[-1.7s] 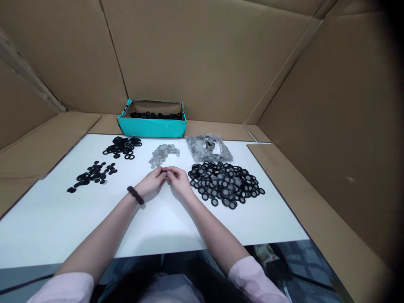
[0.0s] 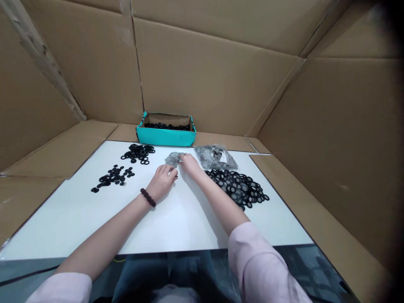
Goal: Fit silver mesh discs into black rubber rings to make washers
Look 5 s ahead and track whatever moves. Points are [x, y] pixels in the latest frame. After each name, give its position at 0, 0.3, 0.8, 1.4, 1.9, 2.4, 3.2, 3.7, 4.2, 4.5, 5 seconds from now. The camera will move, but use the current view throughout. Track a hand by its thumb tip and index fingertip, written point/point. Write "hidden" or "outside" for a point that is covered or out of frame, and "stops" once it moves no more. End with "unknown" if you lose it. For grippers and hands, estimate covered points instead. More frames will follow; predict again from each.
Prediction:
black rubber ring: [175, 173] [166, 168] [160, 168] [176, 178] [178, 181] [178, 179] [176, 180] [176, 181] [175, 183] [177, 182] [179, 184]
silver mesh disc: hidden hidden [179, 148] [177, 178] [178, 183] [177, 182] [176, 181] [176, 182] [175, 183] [177, 183] [179, 184]
left hand: [176, 176]/[177, 178] [167, 170]/[167, 171] [162, 169]/[164, 166] [175, 179]/[179, 176] [176, 182]/[179, 181] [177, 179]/[175, 183] [176, 178]/[178, 177] [179, 181]/[175, 183] [177, 180]/[176, 181] [179, 182]/[177, 182] [180, 183]/[176, 185]
right hand: [181, 163]/[179, 159] [177, 159]/[176, 161] [181, 152]/[179, 150] [176, 181]/[176, 176] [176, 182]/[178, 182] [177, 181]/[177, 182] [173, 181]/[177, 180] [172, 183]/[176, 184] [173, 183]/[175, 186] [173, 184]/[176, 187] [178, 186]/[179, 188]

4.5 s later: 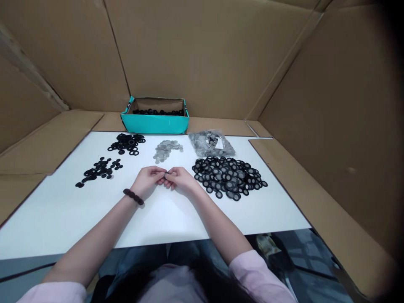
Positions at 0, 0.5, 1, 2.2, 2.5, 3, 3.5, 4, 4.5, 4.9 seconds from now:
black rubber ring: [167, 173] [168, 174] [165, 173] [167, 171] [181, 165] [168, 168] [166, 169] [167, 168] [161, 167] [170, 169]
silver mesh disc: [167, 173] [168, 174] [165, 173] [167, 172] [181, 165] [168, 168] [166, 169] [167, 168] [161, 168] [170, 169]
left hand: [167, 173]/[166, 173] [168, 173]/[166, 176] [166, 171]/[167, 169] [168, 172]/[166, 173] [148, 163]/[146, 165] [166, 170]/[167, 165] [166, 172]/[166, 167] [168, 171]/[165, 167] [163, 167]/[163, 169] [167, 166]/[167, 169]
right hand: [162, 175]/[166, 177] [168, 177]/[169, 178] [163, 174]/[167, 173] [164, 175]/[167, 175] [175, 167]/[179, 169] [163, 168]/[168, 169] [168, 168]/[166, 171] [167, 167]/[168, 169] [165, 170]/[160, 165] [177, 166]/[169, 163]

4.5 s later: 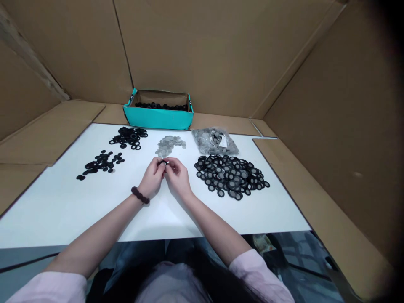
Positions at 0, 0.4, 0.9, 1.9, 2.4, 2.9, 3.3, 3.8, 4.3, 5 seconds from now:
black rubber ring: [164, 163] [173, 165] hidden hidden hidden hidden hidden hidden hidden hidden
silver mesh disc: [164, 164] [173, 165] hidden hidden hidden hidden hidden hidden hidden hidden
black rubber ring: hidden hidden hidden [152, 150] [150, 149] [157, 153] [167, 156] [169, 157] [167, 159] [161, 157]
silver mesh disc: hidden hidden hidden hidden [177, 134] [158, 154] hidden hidden hidden hidden
left hand: [166, 163]/[165, 165] [170, 163]/[170, 166] [131, 138]/[132, 134] [151, 151]/[149, 151] [148, 151]/[152, 154] [156, 152]/[157, 154] [156, 159]/[154, 147] [154, 158]/[150, 168] [176, 192]/[183, 167] [187, 198]/[186, 161]
right hand: [168, 166]/[163, 161] [180, 163]/[172, 159] [222, 169]/[219, 167] [182, 140]/[180, 141] [179, 135]/[176, 136] [158, 155]/[159, 155] [167, 155]/[171, 154] [169, 156]/[170, 155] [169, 164]/[177, 158] [159, 171]/[189, 160]

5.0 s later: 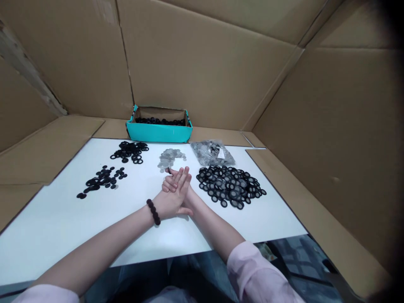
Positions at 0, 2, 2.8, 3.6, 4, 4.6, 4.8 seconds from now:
left hand: [193, 211]/[191, 174] [178, 179]/[180, 163] [163, 168]/[163, 169] [167, 172]/[168, 172] [166, 174]/[167, 175] [169, 174]/[165, 175] [167, 173]/[168, 172]
right hand: [170, 186]/[194, 173] [161, 172]/[163, 173] [167, 170]/[169, 171] [163, 171]/[168, 175] [162, 176]/[167, 176] [164, 173]/[166, 177] [165, 174]/[166, 177]

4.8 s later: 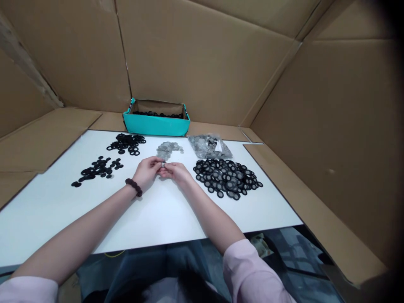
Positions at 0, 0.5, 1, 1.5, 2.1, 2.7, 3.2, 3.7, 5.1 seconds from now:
black rubber ring: [163, 164] [162, 168] [175, 159] [170, 160] [168, 167] [165, 169] [166, 172] [167, 169] [169, 169]
silver mesh disc: [163, 165] [162, 169] [175, 159] [170, 160] [168, 167] [165, 169] [166, 172] [167, 169] [169, 169]
left hand: [164, 163]/[164, 163] [163, 166]/[164, 166] [155, 163]/[152, 166] [169, 160]/[170, 158] [168, 167]/[168, 166] [167, 166]/[168, 167] [167, 169]/[169, 166] [169, 169]/[167, 171] [171, 169]/[170, 167]
right hand: [161, 165]/[162, 168] [159, 169]/[162, 172] [177, 160]/[179, 163] [166, 159]/[170, 161] [166, 169]/[167, 171] [165, 170]/[165, 173] [166, 171]/[167, 173] [169, 171]/[168, 173] [168, 169]/[170, 169]

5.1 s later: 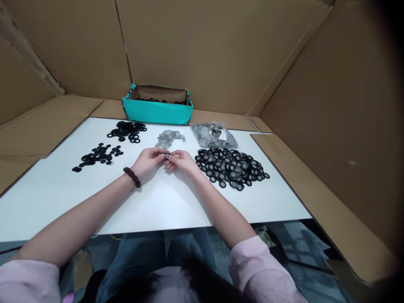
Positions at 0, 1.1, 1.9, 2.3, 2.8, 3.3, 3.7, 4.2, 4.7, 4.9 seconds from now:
left hand: [169, 156]/[169, 154] [164, 156]/[166, 154] [166, 154]/[166, 156] [167, 155]/[168, 156] [167, 154]/[164, 157] [165, 158]/[161, 162] [166, 158]/[163, 162] [166, 156]/[163, 160] [165, 152]/[162, 156] [166, 153]/[163, 157]
right hand: [167, 157]/[169, 157] [166, 157]/[167, 158] [167, 151]/[168, 149] [170, 151]/[169, 149] [167, 155]/[164, 149] [166, 158]/[160, 154] [166, 159]/[161, 153] [166, 154]/[166, 153] stops

